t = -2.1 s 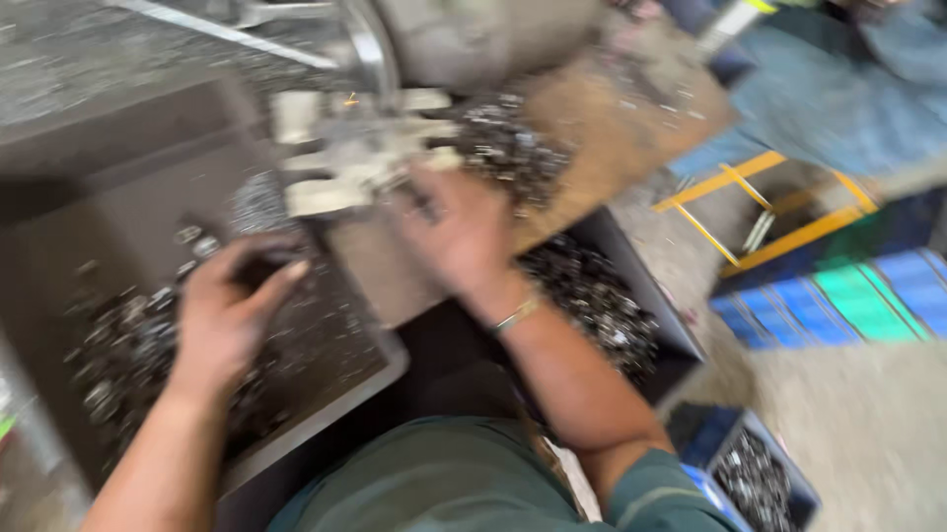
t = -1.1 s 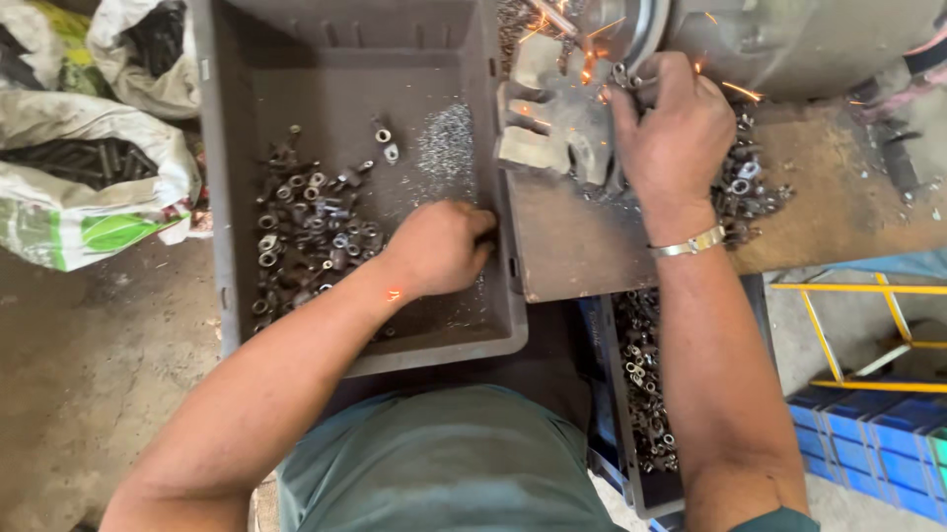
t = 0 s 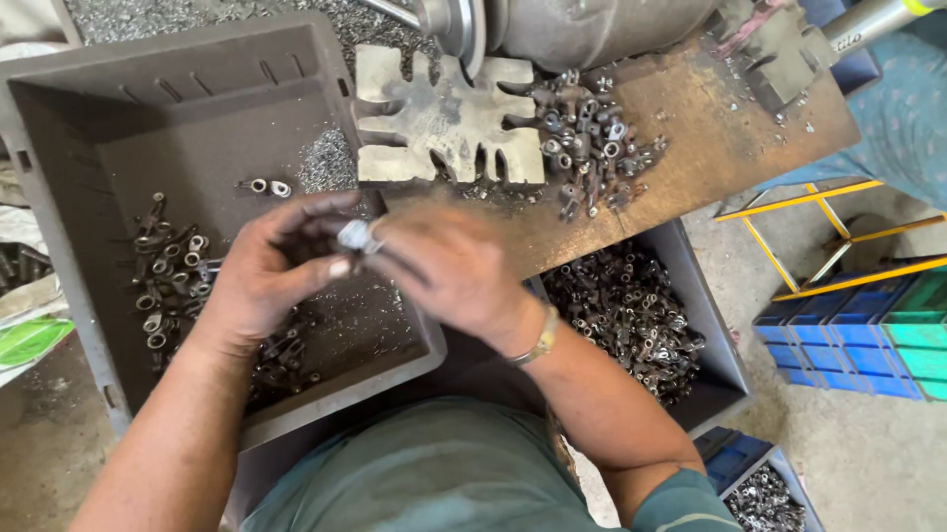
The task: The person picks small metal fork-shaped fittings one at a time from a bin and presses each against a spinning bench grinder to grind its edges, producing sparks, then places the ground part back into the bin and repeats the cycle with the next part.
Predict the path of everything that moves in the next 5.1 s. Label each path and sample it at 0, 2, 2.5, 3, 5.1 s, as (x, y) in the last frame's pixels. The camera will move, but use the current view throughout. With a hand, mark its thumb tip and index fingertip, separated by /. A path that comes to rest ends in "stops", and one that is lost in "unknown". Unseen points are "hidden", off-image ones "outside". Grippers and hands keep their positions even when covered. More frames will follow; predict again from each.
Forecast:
right hand: (375, 255)/(385, 220) (490, 129)/(519, 90) (353, 288)/(367, 236) (406, 240)/(412, 196) (501, 154)/(516, 133)

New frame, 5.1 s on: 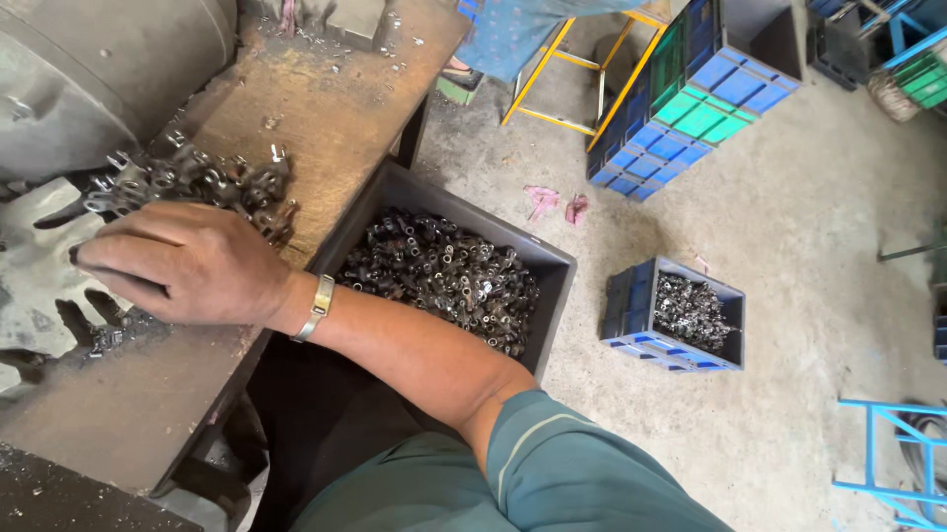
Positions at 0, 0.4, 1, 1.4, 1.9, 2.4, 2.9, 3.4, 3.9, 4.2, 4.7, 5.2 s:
forked metal fitting: hidden hidden (57, 309) outside outside (42, 267) hidden hidden hidden hidden hidden hidden
forked metal fitting: hidden hidden hidden hidden hidden hidden outside (25, 263) outside outside (33, 342) hidden
right hand: (95, 283)/(77, 259) (60, 460)/(16, 410) (45, 343)/(27, 293) outside/(8, 212) outside (59, 270)/(40, 256) outside (16, 284)/outside (4, 237)/(0, 196) outside (79, 328)/(57, 327) (118, 300)/(101, 273)

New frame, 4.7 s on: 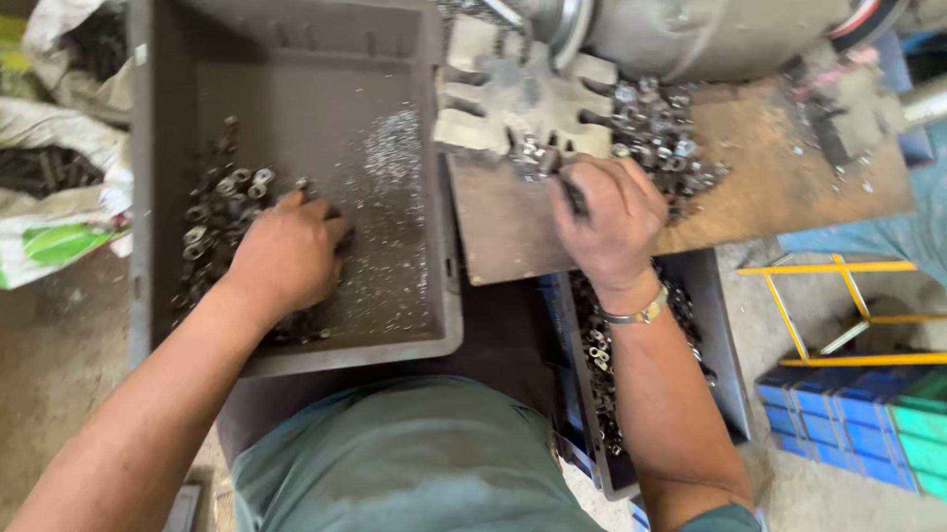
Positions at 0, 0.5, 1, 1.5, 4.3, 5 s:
forked metal fitting: hidden hidden (422, 206) (571, 78) hidden hidden
left hand: (338, 262)/(339, 238) (340, 204)/(326, 209) (389, 174)/(394, 194) (403, 216)/(383, 201) unknown
right hand: (556, 172)/(578, 169) (591, 180)/(620, 163) (447, 232)/(469, 192) (551, 93)/(582, 70) (610, 172)/(667, 94) (727, 250)/(766, 208)

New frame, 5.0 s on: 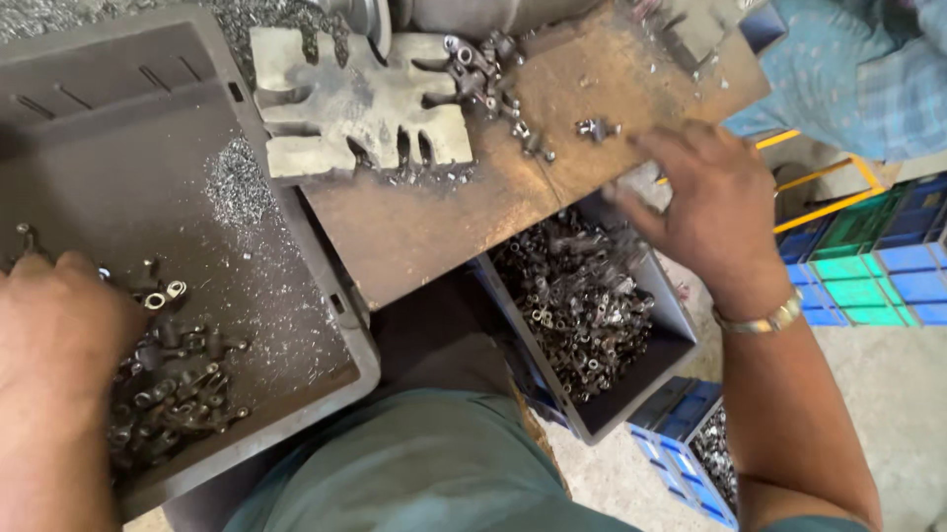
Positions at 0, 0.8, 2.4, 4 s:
left hand: (109, 269)/(78, 277) (99, 259)/(81, 276) (97, 309)/(96, 282) (307, 401)/(265, 374)
right hand: (611, 188)/(631, 137) (485, 121)/(480, 47) (554, 260)/(563, 252) outside

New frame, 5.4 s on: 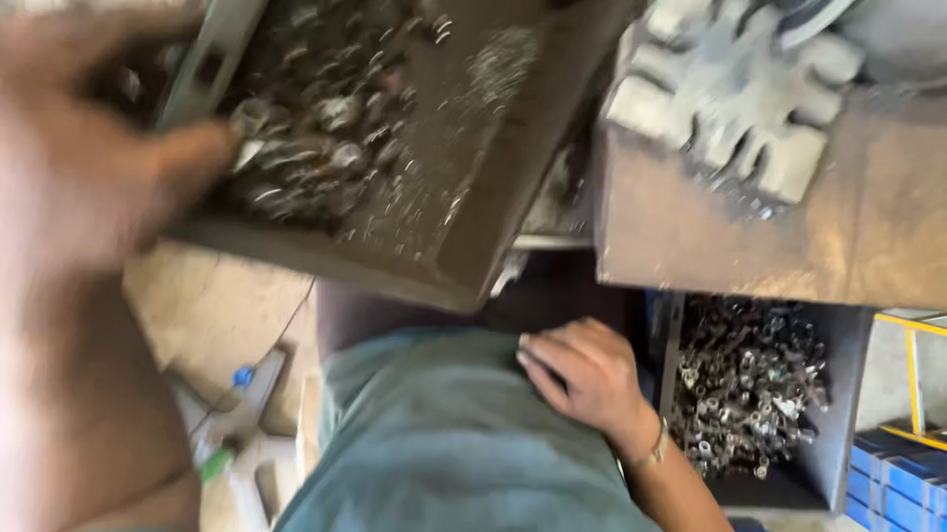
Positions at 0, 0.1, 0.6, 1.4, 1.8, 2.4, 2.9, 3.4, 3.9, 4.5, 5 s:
gray plastic bin: (407, 103) (421, 73) (460, 102) stops
forked metal fitting: hidden hidden hidden (532, 154) (634, 215) (801, 97) (818, 58) (871, 149) hidden hidden hidden
forked metal fitting: hidden hidden hidden hidden hidden hidden hidden (539, 153) (784, 118) (811, 55) (859, 146)
left hand: (207, 152)/(180, 65) (227, 129)/(187, 50) (340, 226)/(298, 170) (543, 174)/(545, 141) (616, 225)/(619, 207) (527, 236)/(524, 236) (522, 238)/(524, 238) (549, 175)/(564, 141) (520, 188)/(524, 159) (500, 192)/(501, 188) (548, 149)/(531, 130)
right hand: (520, 358)/(526, 344) (517, 356)/(524, 342) (517, 355)/(523, 343) (593, 323)/(608, 309) (640, 233)/(687, 212) (769, 98)/(831, 83) (779, 67)/(852, 68) (774, 178)/(840, 165) (755, 126)/(834, 79) (786, 69)/(866, 57) (790, 129)/(851, 122)

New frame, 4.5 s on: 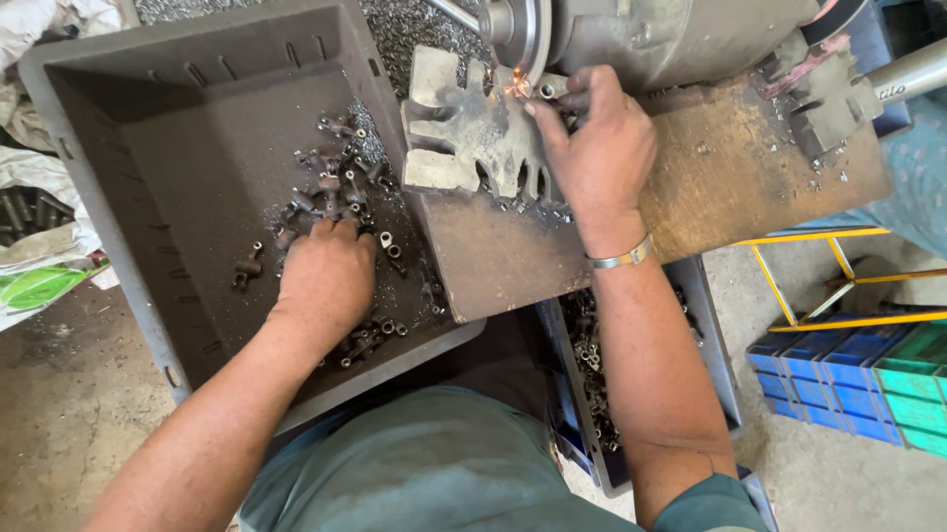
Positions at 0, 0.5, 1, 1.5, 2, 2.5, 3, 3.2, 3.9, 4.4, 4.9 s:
forked metal fitting: (545, 90) (596, 151) hidden hidden hidden hidden hidden hidden hidden hidden hidden
forked metal fitting: hidden (338, 207) (529, 151) (540, 107) (549, 89) (520, 123) hidden hidden hidden hidden hidden
forked metal fitting: hidden hidden hidden hidden hidden hidden (415, 258) (460, 210) (549, 89) (595, 148) hidden
forked metal fitting: hidden hidden hidden hidden hidden hidden hidden hidden hidden (373, 244) (497, 160)
left hand: (355, 262)/(356, 258) (372, 218)/(352, 205) (383, 241)/(363, 217) (359, 259)/(339, 234) (362, 254)/(346, 231) (383, 248)/(389, 244) (408, 266)/(418, 231) (397, 259)/(398, 222) (388, 323)/(399, 316) (391, 264)/(395, 238) (389, 255)/(387, 233)
right hand: (534, 104)/(578, 85) (549, 150)/(581, 136) (512, 160)/(541, 139) (528, 116)/(560, 109) (534, 102)/(575, 91) (525, 138)/(550, 130) (429, 279)/(445, 231) (460, 220)/(484, 191) (534, 101)/(572, 88) (549, 159)/(589, 139) (476, 175)/(502, 147)

